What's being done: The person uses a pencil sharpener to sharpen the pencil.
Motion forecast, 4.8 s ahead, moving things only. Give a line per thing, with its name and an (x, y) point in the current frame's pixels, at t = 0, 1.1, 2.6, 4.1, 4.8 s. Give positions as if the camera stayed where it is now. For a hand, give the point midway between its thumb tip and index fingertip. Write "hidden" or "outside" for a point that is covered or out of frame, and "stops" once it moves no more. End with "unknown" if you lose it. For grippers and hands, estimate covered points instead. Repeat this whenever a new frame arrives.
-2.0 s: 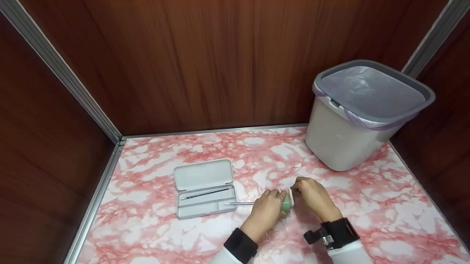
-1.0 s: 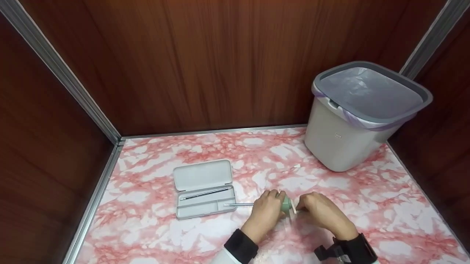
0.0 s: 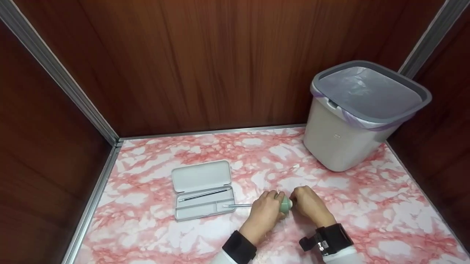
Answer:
light blue pencil: (248, 205) (243, 204) (247, 205) (239, 206) (227, 205)
left hand: (287, 201) (273, 201) (260, 204) (254, 205) (231, 203)
right hand: (297, 202) (289, 194) (266, 202) stops

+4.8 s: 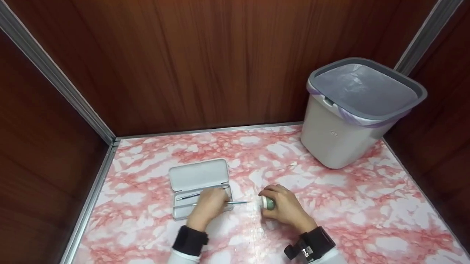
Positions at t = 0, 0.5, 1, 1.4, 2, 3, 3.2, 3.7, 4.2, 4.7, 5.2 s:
light blue pencil: (225, 203) (188, 181) (194, 183) (200, 195) (202, 199) stops
dark navy pencil: (200, 194) (200, 194) (200, 194) (200, 194) (200, 194) (200, 194) (203, 195) (201, 192) (207, 186) (225, 203) (232, 206)
left hand: (228, 202) (194, 181) (200, 181) (209, 194) (207, 195) (203, 190) (202, 191) (203, 191) (213, 185) (230, 201) (236, 205)

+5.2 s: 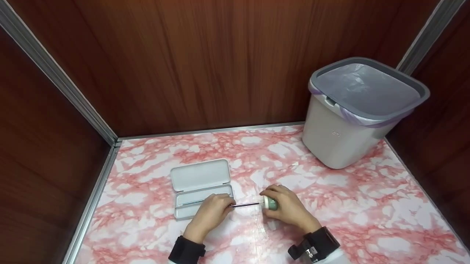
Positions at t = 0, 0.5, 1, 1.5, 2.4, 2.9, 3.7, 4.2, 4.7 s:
dark navy pencil: (234, 206) (239, 203) (243, 203) (245, 203) stops
left hand: (238, 205) (241, 203) (245, 203) (244, 201) (247, 202) (249, 201) (254, 201) stops

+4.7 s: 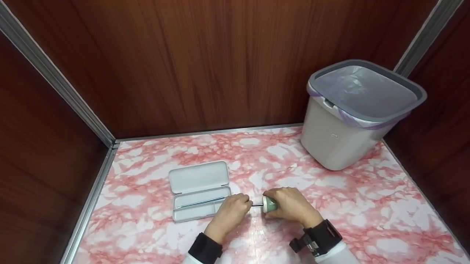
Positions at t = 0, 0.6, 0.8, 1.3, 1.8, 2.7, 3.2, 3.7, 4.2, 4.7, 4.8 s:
left hand: (252, 203) (252, 203) (252, 203) (253, 205) (271, 205) (281, 199) stops
right hand: (269, 205) (268, 206) (269, 205) (272, 198) (294, 202) (296, 204) (296, 195) (295, 192) (293, 190) (292, 196) (291, 196)

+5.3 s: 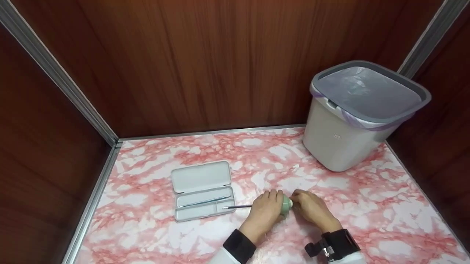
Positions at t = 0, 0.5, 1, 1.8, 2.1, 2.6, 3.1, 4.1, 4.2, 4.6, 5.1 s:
right hand: (295, 202) (296, 211) (298, 216) (302, 215) (301, 211) (300, 208) (300, 203) (297, 190) (297, 190) (293, 191) (293, 199)

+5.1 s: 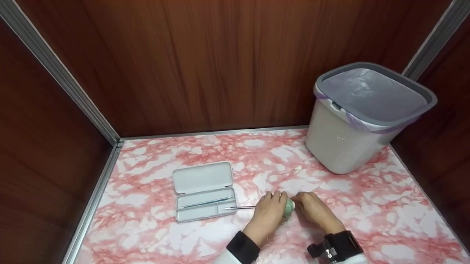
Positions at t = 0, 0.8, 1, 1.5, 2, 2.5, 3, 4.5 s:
right hand: (296, 202) (301, 216) (303, 217) (305, 214) (300, 195) (297, 189) (295, 196) (301, 217)

